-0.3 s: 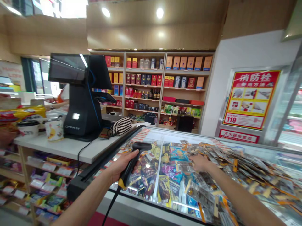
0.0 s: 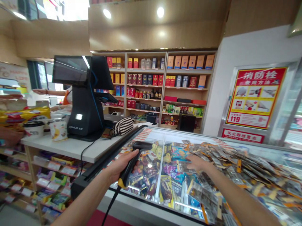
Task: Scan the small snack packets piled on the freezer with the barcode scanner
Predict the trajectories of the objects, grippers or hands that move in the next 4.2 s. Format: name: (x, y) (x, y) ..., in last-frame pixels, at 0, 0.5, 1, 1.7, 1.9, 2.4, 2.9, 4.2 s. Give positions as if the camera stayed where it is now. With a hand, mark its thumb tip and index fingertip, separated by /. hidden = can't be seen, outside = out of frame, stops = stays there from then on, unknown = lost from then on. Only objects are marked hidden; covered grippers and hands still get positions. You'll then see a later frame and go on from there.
black and yellow barcode scanner: (133, 161) (135, 159) (137, 160) (128, 157) (119, 159) (121, 161) (135, 163) (141, 158)
left hand: (139, 150)/(140, 158) (139, 148)/(141, 157) (144, 149)/(145, 157) (134, 147)/(135, 154) (126, 147)/(126, 156) (128, 151)/(128, 158) (141, 153)/(142, 161) (146, 148)/(146, 155)
right hand: (191, 167)/(187, 165) (180, 150)/(181, 150) (178, 148)/(178, 147) (174, 150)/(176, 151) unknown

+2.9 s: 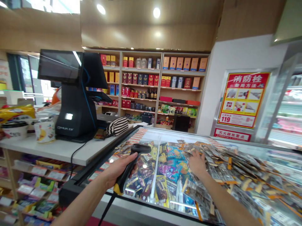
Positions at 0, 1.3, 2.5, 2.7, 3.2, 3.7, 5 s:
black and yellow barcode scanner: (130, 164) (137, 160) (141, 160) (140, 160) (112, 161) (127, 163) (132, 162)
small clear snack packet with orange edge: hidden (174, 150) (174, 149) (169, 150) (148, 152) hidden hidden
left hand: (137, 154)/(137, 163) (141, 148)/(142, 156) (148, 151)/(148, 159) (146, 150)/(146, 158) (120, 150)/(121, 158) (134, 152)/(135, 160) (139, 151)/(139, 161)
right hand: (191, 161)/(191, 160) (175, 152)/(175, 151) (176, 151)/(176, 149) unknown

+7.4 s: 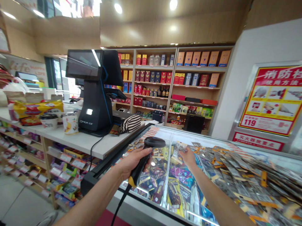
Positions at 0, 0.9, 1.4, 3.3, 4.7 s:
black and yellow barcode scanner: (145, 158) (144, 156) (204, 160) (215, 167) (225, 159)
small clear snack packet with orange edge: (179, 151) (132, 137) stops
left hand: (152, 149)/(152, 156) (150, 148)/(149, 155) (197, 161)/(195, 149) (161, 147)/(160, 145) (186, 150)/(184, 148)
right hand: (180, 151)/(181, 150) (162, 143)/(160, 144) (205, 153)/(199, 155) (214, 155)/(207, 157) (220, 148)/(218, 155)

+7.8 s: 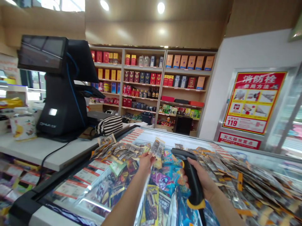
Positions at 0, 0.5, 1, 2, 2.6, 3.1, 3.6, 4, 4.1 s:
black and yellow barcode scanner: (192, 177) (192, 176) (205, 169) (206, 153) (172, 196) (178, 184) (179, 177) (162, 168) (158, 167)
small clear snack packet with orange edge: (157, 149) (145, 142) (127, 145) hidden hidden hidden hidden hidden hidden
small clear snack packet with orange edge: hidden hidden hidden (159, 169) (136, 151) hidden hidden hidden hidden
left hand: (152, 152)/(152, 153) (140, 147)/(141, 147) (131, 145)/(126, 142) (157, 171)/(155, 169) (133, 150)/(135, 150) unknown
right hand: (187, 159)/(183, 168) (188, 159)/(184, 165) (201, 155)/(200, 162) (203, 142)/(198, 145) (168, 172)/(164, 182) (174, 164)/(170, 174) (177, 161)/(175, 167) (160, 155)/(160, 157) (158, 154)/(157, 156)

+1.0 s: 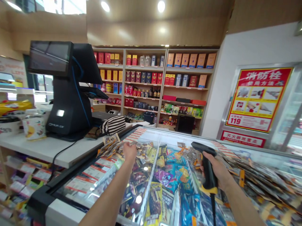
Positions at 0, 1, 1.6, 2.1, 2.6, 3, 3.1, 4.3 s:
black and yellow barcode scanner: (207, 166) (208, 151) (175, 191) (181, 180) (181, 173) (165, 165) (162, 164) (113, 139)
small clear snack packet with orange edge: hidden (162, 167) (139, 149) hidden hidden hidden hidden hidden
left hand: (134, 143)/(129, 141) (160, 168)/(158, 167) (137, 148)/(139, 148) unknown
right hand: (203, 153)/(202, 159) (204, 140)/(200, 143) (171, 169)/(167, 178) (176, 161)/(173, 170) (180, 158)/(177, 164) (163, 153)/(163, 154) (161, 152)/(160, 154) (182, 169)/(182, 166)

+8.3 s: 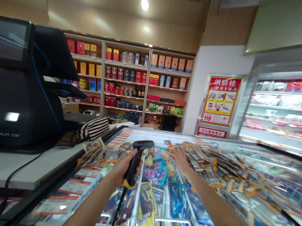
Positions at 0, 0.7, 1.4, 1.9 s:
black and yellow barcode scanner: (135, 162) (143, 160) (139, 157) (139, 161)
left hand: (138, 150)/(143, 158) (147, 151)/(152, 157) (141, 146)/(146, 154) (143, 148)/(148, 157)
right hand: (176, 158)/(169, 155) (173, 155)/(176, 153) (174, 152)/(175, 148) (173, 151)/(174, 146)

